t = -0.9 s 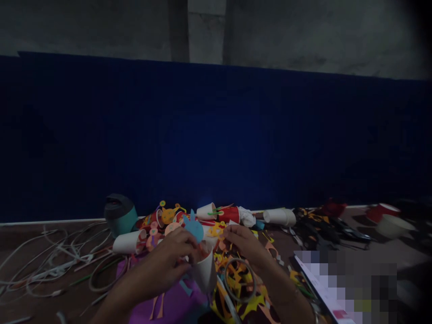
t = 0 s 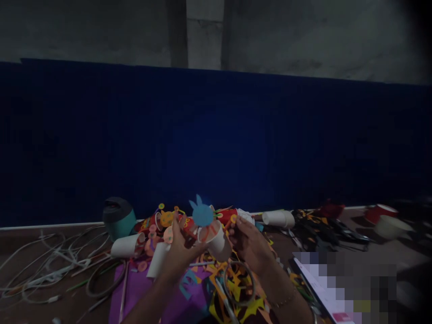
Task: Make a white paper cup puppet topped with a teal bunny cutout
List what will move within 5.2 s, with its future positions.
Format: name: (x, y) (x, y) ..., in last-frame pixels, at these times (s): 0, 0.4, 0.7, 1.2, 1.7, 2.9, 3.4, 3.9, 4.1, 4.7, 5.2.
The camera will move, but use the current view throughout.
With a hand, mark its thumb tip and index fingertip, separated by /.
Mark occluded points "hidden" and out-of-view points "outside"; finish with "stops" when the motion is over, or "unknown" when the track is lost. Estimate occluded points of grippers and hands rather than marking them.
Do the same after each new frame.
white paper cup puppet with teal bunny cutout: (211, 234) (206, 236) (201, 235) (202, 237) (204, 240) (203, 241) (195, 229) (194, 228) (193, 228) (190, 225) (189, 224)
coiled grey cable: (238, 283) (238, 283) (238, 283) (238, 283) (238, 283) (238, 283) (238, 283) (238, 283) (238, 283) (262, 281) (258, 298)
left hand: (206, 239)/(180, 214) (218, 250)/(211, 226) (206, 247)/(204, 227) (205, 243)/(204, 230) (206, 248)/(205, 234) (207, 246)/(208, 232) (196, 232)/(193, 224) (195, 231)/(192, 222) (194, 229)/(192, 220) (189, 227)/(190, 214) (186, 225)/(187, 215)
right hand: (236, 219)/(235, 223) (231, 221)/(231, 223) (234, 230)/(239, 234) (227, 227)/(230, 230) (228, 228)/(232, 232) (225, 226)/(224, 232) (238, 255)/(234, 253) (239, 252)/(234, 248) (238, 246)/(235, 245) (248, 270)/(242, 256) (258, 262)/(250, 253)

